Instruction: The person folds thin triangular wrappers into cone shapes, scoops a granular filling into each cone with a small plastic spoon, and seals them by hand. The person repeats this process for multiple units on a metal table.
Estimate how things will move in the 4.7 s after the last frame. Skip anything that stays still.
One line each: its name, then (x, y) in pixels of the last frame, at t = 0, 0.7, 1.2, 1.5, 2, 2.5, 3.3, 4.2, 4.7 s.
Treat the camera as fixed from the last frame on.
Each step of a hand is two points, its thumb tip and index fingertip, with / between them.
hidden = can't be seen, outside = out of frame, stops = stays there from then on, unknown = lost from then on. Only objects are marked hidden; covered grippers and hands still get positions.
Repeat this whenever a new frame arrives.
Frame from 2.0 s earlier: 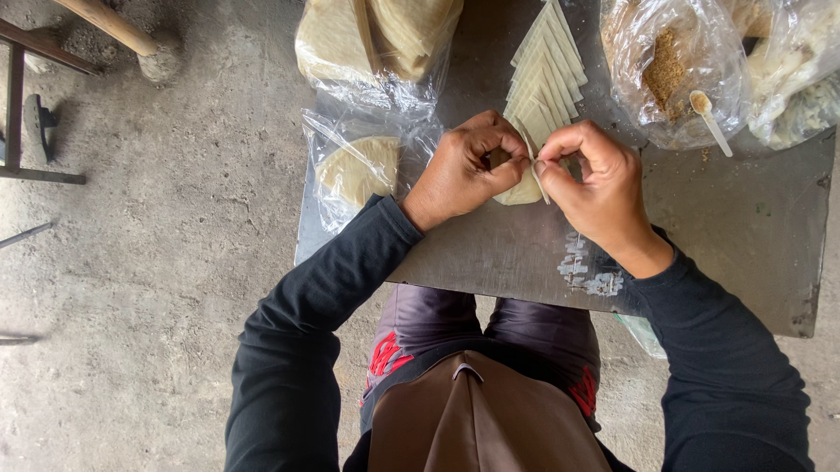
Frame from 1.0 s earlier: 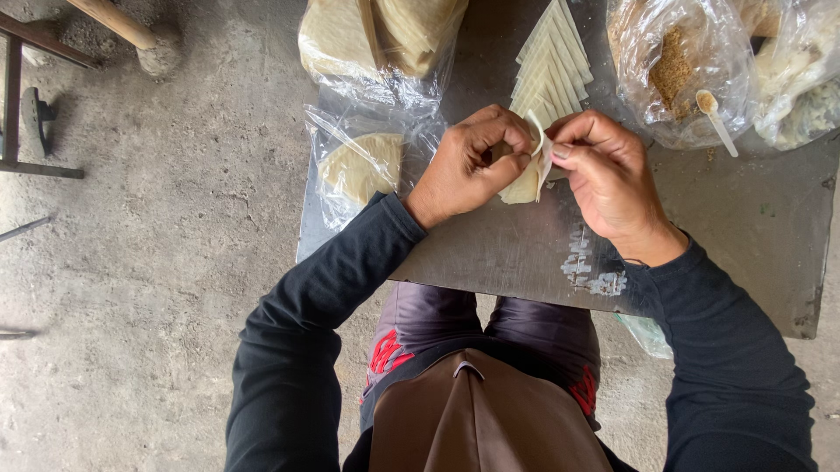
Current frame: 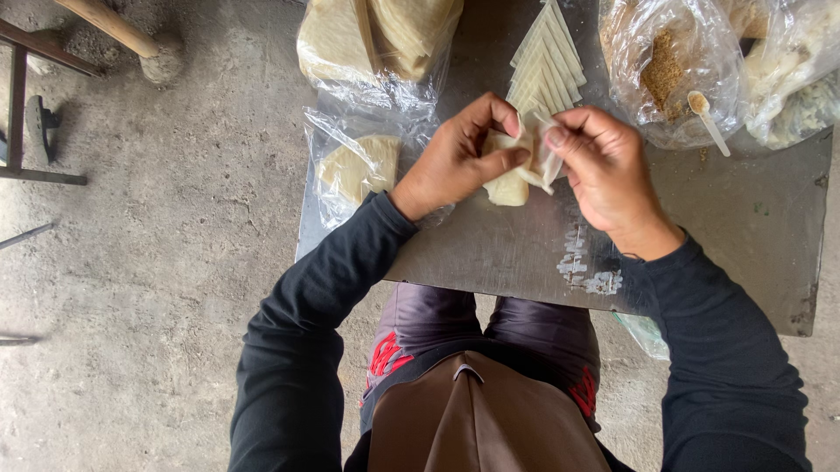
small stack of thin triangular wrappers: (508, 173) (435, 174) (437, 166) (437, 170) (469, 207) (456, 165) (452, 158) (471, 161) (478, 179)
thin triangular wrapper: (542, 148) (474, 200) (468, 195) (467, 199) (479, 229) (479, 229) hidden hidden hidden
thin triangular wrapper: hidden hidden hidden hidden (491, 188) (521, 187) (474, 203) (477, 221) (477, 221)
left hand: (519, 158)/(514, 136) (436, 153)/(432, 143) (438, 148)/(435, 138) (438, 153)/(435, 142) (477, 197)/(495, 178) (449, 148)/(446, 126) (448, 141)/(445, 124) (467, 176)/(467, 140) (472, 173)/(473, 148)
right hand: (550, 136)/(545, 134) (485, 202)/(487, 194) (469, 220)/(463, 210) (466, 225)/(466, 211) (484, 207)/(486, 183) (530, 187)/(529, 183) (476, 228)/(469, 214) (473, 190)/(488, 163) (488, 184)/(492, 177)

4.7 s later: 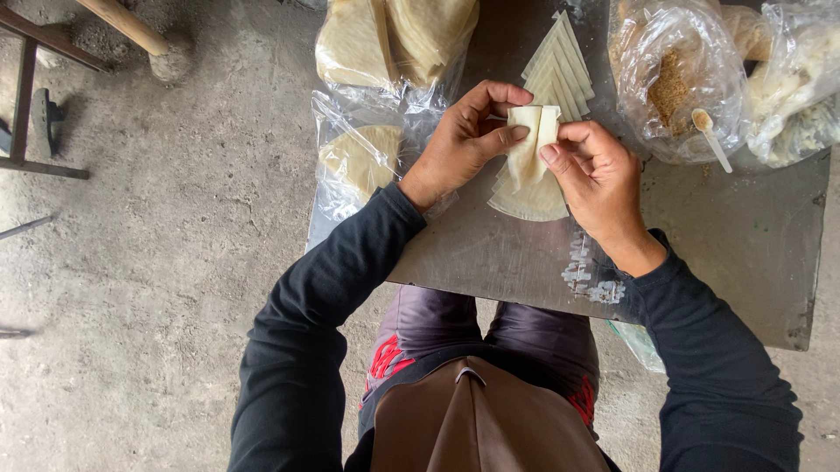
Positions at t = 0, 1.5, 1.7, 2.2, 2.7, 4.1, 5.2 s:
small stack of thin triangular wrappers: (530, 142) (525, 130) (500, 110) (503, 113) (506, 114) (494, 106) (536, 143)
thin triangular wrapper: hidden (587, 120) (654, 111) (533, 177) (534, 182) hidden hidden
thin triangular wrapper: hidden hidden hidden hidden hidden (528, 199) (533, 217)
left hand: (522, 134)/(527, 100) (519, 118)/(516, 93) (495, 94)/(487, 69) (499, 97)/(489, 72) (504, 97)/(495, 73) (492, 94)/(489, 71) (530, 145)/(538, 102)
right hand: (544, 148)/(548, 139) (608, 123)/(607, 120) (673, 100)/(675, 99) (537, 203)/(532, 187) (522, 220)/(519, 205) (535, 229)/(532, 212) (543, 151)/(557, 131)

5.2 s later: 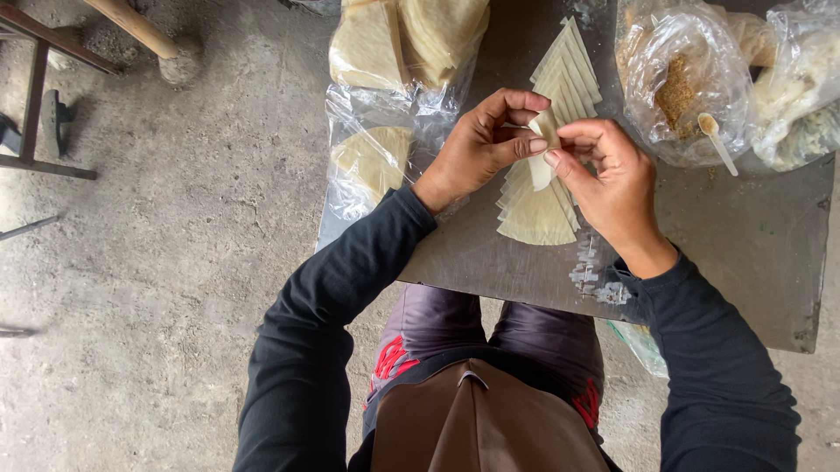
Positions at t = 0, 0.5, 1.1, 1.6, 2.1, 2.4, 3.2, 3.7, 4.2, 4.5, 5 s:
left hand: (536, 146)/(544, 105) (544, 168)/(547, 106) (538, 153)/(542, 101) (529, 133)/(527, 93) (526, 133)/(524, 96) (538, 150)/(537, 93) (537, 147)/(534, 93) (541, 155)/(543, 127) (544, 154)/(539, 141) (543, 155)/(537, 145) (542, 156)/(550, 145)
right hand: (549, 152)/(562, 133) (557, 147)/(560, 148) (562, 150)/(560, 147) (549, 173)/(556, 148) (526, 179)/(548, 157) (544, 158)/(554, 150) (550, 165)/(550, 143) (564, 154)/(565, 151) (572, 152)/(567, 146) (563, 159)/(561, 155) (574, 149)/(572, 149)

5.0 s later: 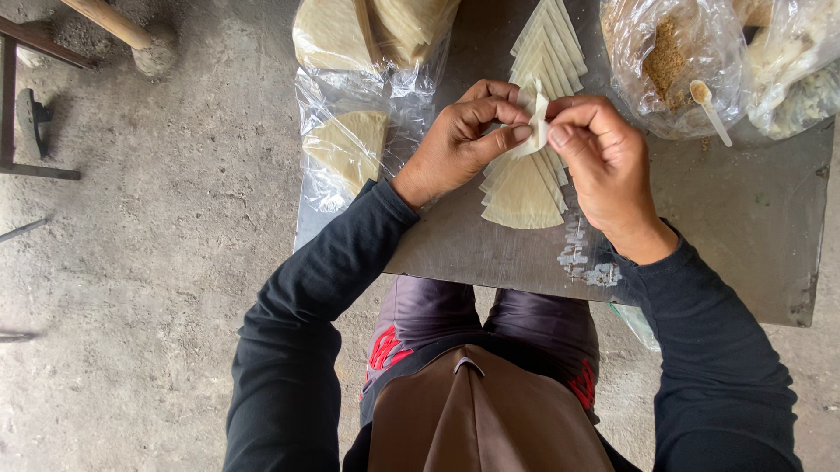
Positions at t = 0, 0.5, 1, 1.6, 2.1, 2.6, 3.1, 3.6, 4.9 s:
small stack of thin triangular wrappers: (533, 123) (530, 143) (486, 96) (493, 92) (495, 81) (536, 140) (501, 91) (498, 96) (531, 156)
thin triangular wrapper: hidden hidden (610, 98) (524, 192) (521, 194) (523, 202) (523, 202) hidden hidden
thin triangular wrapper: hidden hidden hidden hidden hidden hidden (562, 134) (517, 194) (518, 220)
left hand: (521, 138)/(530, 126) (521, 147)/(522, 148) (455, 81)/(456, 83) (467, 73)/(468, 71) (469, 63)/(472, 63) (534, 161)/(538, 145) (496, 73)/(491, 61) (491, 63)/(482, 50) (516, 126)/(538, 106)
right hand: (554, 130)/(552, 130) (540, 134)/(543, 116) (630, 99)/(629, 91) (539, 223)/(530, 209) (532, 227)/(522, 217) (587, 117)/(554, 115) (588, 122)/(588, 102) (525, 228)/(518, 218) (553, 142)/(531, 143)

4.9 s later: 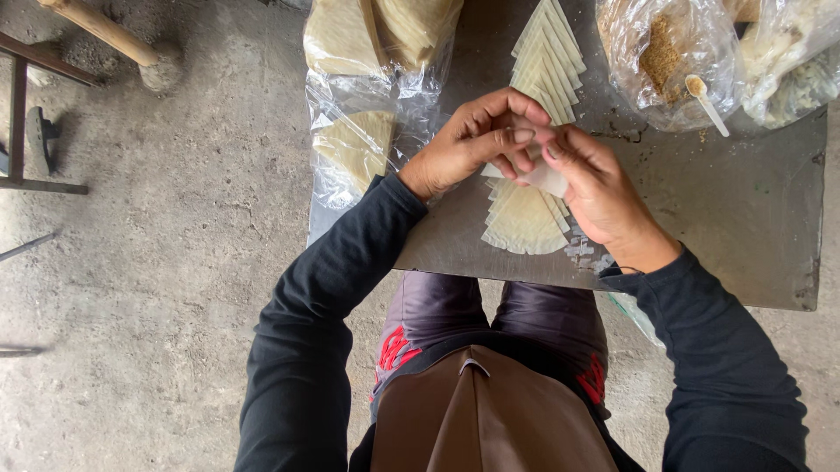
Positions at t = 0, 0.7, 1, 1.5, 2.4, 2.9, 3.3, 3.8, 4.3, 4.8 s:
small stack of thin triangular wrappers: (535, 163) (525, 215) (529, 217) (534, 218) (549, 226) stops
clear plastic bag of whitish paste: (789, 63) (789, 63) (789, 63) (789, 63) (789, 63) (821, 17) (811, 23) (830, 4) outside outside
left hand: (521, 136)/(541, 118) (507, 83)/(517, 83) (512, 84)/(522, 83) (550, 105)/(553, 94) (533, 209)/(526, 164) stops
right hand: (556, 150)/(536, 151) (528, 238)/(519, 221) (526, 242)/(516, 226) (519, 260)/(521, 228) outside outside outside outside outside/(839, 18) (823, 74)/(803, 37)

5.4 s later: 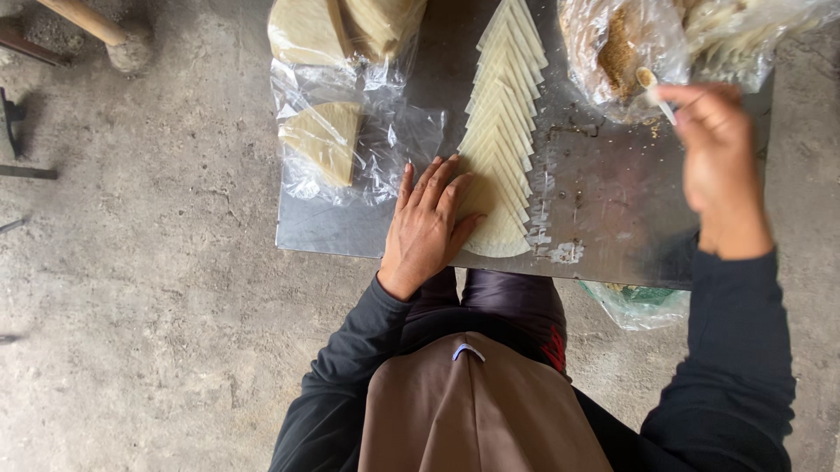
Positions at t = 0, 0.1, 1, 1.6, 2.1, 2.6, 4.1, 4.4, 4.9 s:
left hand: (479, 217)/(465, 173) (478, 217)/(460, 180) (478, 217)/(464, 178) (478, 218)/(462, 178) (482, 219)/(469, 180) (477, 172)/(471, 149) (471, 163)/(475, 140) stops
right hand: (674, 115)/(659, 104) (583, 182)/(568, 156) (530, 194)/(504, 172) (545, 183)/(494, 182) (537, 161)/(492, 152) (540, 147)/(496, 145) (544, 127)/(506, 123) (556, 103)/(519, 89) (556, 110)/(512, 101)

